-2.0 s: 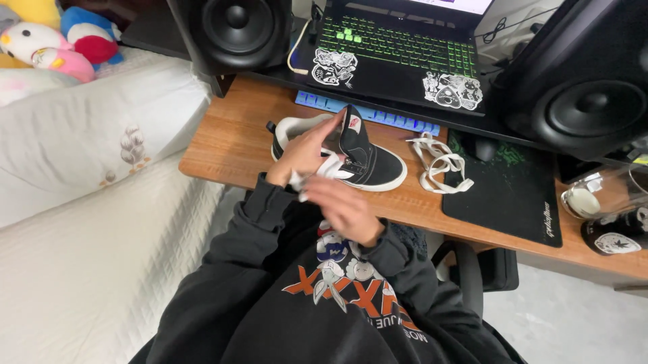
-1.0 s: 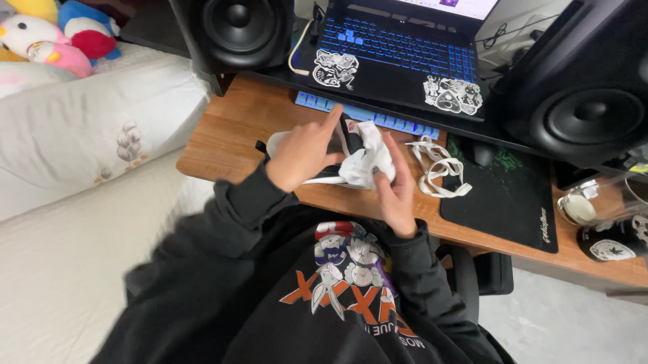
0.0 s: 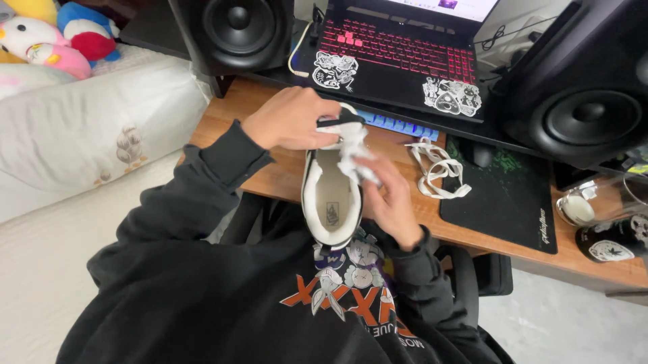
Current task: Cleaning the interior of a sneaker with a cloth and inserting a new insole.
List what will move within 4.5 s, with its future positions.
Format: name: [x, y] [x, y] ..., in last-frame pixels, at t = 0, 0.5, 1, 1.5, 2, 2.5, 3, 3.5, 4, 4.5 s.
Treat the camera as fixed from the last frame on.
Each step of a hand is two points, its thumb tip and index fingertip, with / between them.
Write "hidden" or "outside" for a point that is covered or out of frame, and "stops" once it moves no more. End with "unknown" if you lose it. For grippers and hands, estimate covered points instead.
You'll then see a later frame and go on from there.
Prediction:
black and white sneaker: [332, 177] [325, 174] [322, 175] [317, 168] [325, 151] [328, 154] [324, 159] [323, 159] [316, 155] [318, 154]
white cloth: [354, 157] [326, 176] [348, 162] [322, 148] [310, 116] [305, 106] [469, 149] [433, 210] [371, 209] [371, 209]
cream and white insole: [332, 197] hidden hidden hidden hidden hidden hidden hidden [352, 165] [351, 167]
left hand: [338, 141]/[328, 124] [320, 130]/[296, 131] [320, 148]/[316, 106] [305, 138]/[312, 97] [302, 132]/[287, 101] [299, 130]/[287, 101] [296, 120]/[304, 92] [348, 169]/[352, 166] [344, 180]/[344, 156] [344, 180]/[340, 168]
right hand: [367, 182]/[354, 162] [347, 189]/[324, 181] [367, 167]/[351, 151] [325, 136]/[329, 125] [312, 132]/[306, 119] [315, 139]/[305, 107] [510, 153]/[509, 142] [442, 185]/[441, 169] [352, 184]/[364, 152] [354, 180]/[367, 151]

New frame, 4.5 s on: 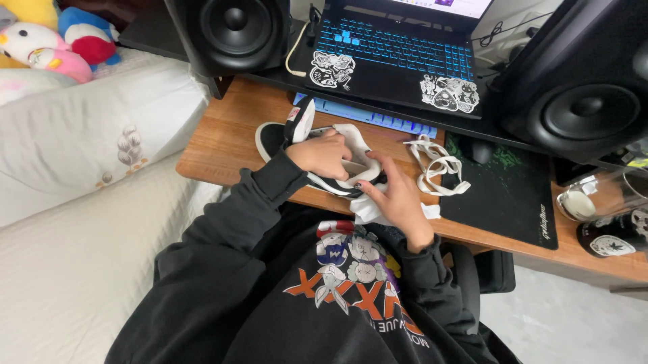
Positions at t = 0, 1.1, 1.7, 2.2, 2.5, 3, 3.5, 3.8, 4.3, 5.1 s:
black and white sneaker: [319, 157] [287, 144] stops
white cloth: [371, 209] [371, 209] [424, 162] [369, 157] [331, 210] [350, 152] [325, 161] [303, 184] [411, 130] [374, 164]
cream and white insole: [352, 168] [362, 173] [355, 198] [344, 202] [323, 187] [343, 207] [337, 197] [324, 183] [361, 199] [332, 171]
left hand: [345, 181]/[341, 169] [288, 205]/[300, 188] [356, 175]/[368, 128] [310, 146]/[343, 136] [289, 146]/[327, 135] [318, 151]/[342, 132] [301, 145]/[336, 126] [286, 148]/[323, 131] [353, 173]/[369, 146] [304, 151]/[308, 125]
right hand: [355, 181]/[368, 153] [444, 157]/[439, 148] [452, 175]/[504, 148] [331, 197]/[315, 169] [343, 237]/[330, 223] [344, 169]/[343, 140] [326, 180]/[319, 160] [321, 207]/[305, 189] [420, 140]/[416, 120] [382, 162]/[378, 152]

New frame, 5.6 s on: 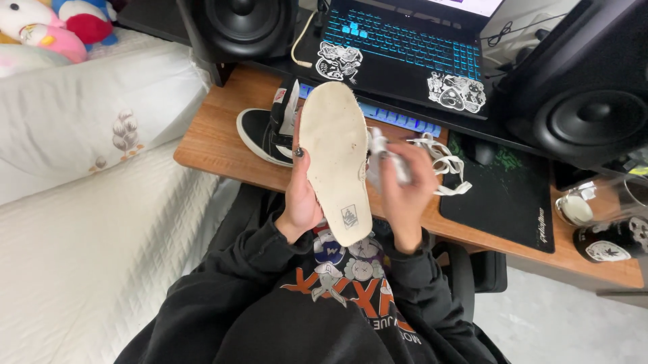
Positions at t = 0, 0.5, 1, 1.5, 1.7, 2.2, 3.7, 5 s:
white cloth: [383, 160] [360, 153] [424, 172] [350, 202] [357, 206] [327, 157] [299, 178] [305, 171]
cream and white insole: [336, 164] [342, 166] [367, 183] [362, 170] [365, 170] [334, 164] [297, 138] [328, 161]
left hand: [299, 141]/[301, 108] [315, 150]/[317, 112] [356, 181]/[379, 145] [346, 162]/[371, 141] [344, 164]/[365, 137] [305, 140]/[337, 122] [257, 139]/[297, 115] [290, 136]/[329, 137]
right hand: [386, 155]/[387, 148] [366, 159]/[361, 150] [434, 173]/[436, 166] [357, 200]/[364, 207] [369, 201]/[381, 208] [325, 192]/[324, 153] [313, 201]/[298, 184] [316, 195]/[303, 178]

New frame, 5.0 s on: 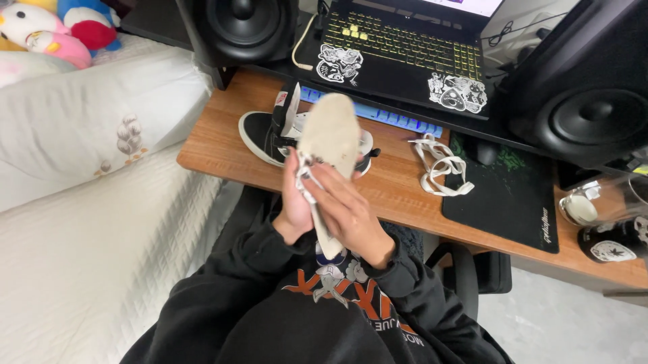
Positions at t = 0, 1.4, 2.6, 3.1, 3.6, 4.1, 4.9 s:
white cloth: [305, 176] [327, 161] [325, 166] [374, 148] [315, 178] [320, 166] [357, 147]
cream and white insole: [328, 167] [336, 171] [349, 175] [354, 178] [341, 170] [318, 153] [369, 156]
left hand: [290, 142]/[329, 142] [306, 153]/[348, 143] [317, 163]/[357, 156] [345, 172]/[369, 130] [307, 159]/[349, 156] [297, 161]/[316, 132] [338, 171]/[352, 144]
right hand: [316, 200]/[303, 183] [337, 184]/[326, 166] [335, 183]/[326, 173] [379, 165]/[377, 143] [327, 192]/[319, 183] [332, 180]/[319, 171] [365, 164]/[358, 149]

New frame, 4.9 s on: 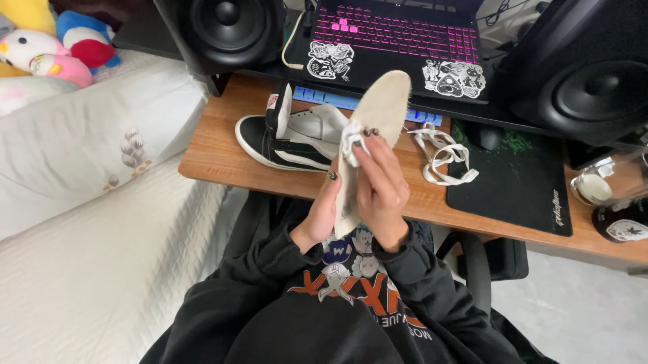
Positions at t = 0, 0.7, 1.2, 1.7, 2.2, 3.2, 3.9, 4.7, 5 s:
white cloth: [353, 144] [295, 179] [288, 198] [311, 165] [348, 169] [300, 184] [310, 173] [306, 177] [300, 187]
cream and white insole: [367, 152] [318, 129] [259, 112] [292, 126] [260, 133] [246, 137] [256, 132] [252, 129] [294, 124]
left hand: [336, 169]/[350, 141] [301, 166]/[333, 141] [241, 148]/[271, 113] [287, 154]/[303, 126] [266, 130]/[253, 115] [264, 154]/[301, 126] [268, 160]/[300, 134] [259, 153]/[293, 125] [301, 161]/[348, 145]
right hand: [363, 160]/[354, 146] [314, 195]/[302, 187] [308, 208]/[289, 206] [330, 183]/[315, 170] [358, 186]/[354, 170] [319, 205]/[310, 201] [324, 194]/[312, 187] [322, 199]/[308, 193] [316, 209]/[306, 205]

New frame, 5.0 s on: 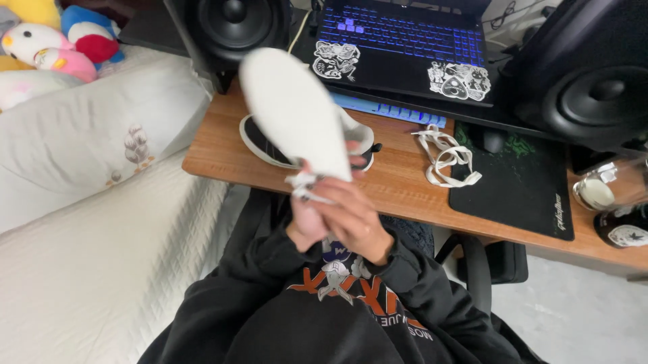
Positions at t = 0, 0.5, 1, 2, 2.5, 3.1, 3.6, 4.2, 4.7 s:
white cloth: [304, 186] [309, 172] [328, 162] [349, 159] [322, 177] [308, 187] [373, 168] [389, 177] [421, 191]
cream and white insole: [299, 123] [261, 129] [327, 137] [338, 135] [351, 156] [311, 158] [358, 188] [368, 182] [386, 193]
left hand: [306, 160]/[352, 146] [263, 153]/[302, 121] [323, 172]/[358, 154] [323, 162]/[360, 142] [327, 184]/[359, 174] [277, 153]/[334, 131] [331, 184]/[371, 173] [367, 217]/[376, 162] [386, 226]/[391, 179]
right hand: [320, 208]/[309, 204] [329, 192]/[314, 186] [343, 181]/[328, 175] [363, 174]/[353, 164] [340, 190]/[332, 187] [322, 203]/[311, 203] [384, 173]/[377, 169] [385, 175]/[390, 153] [429, 195]/[431, 183]

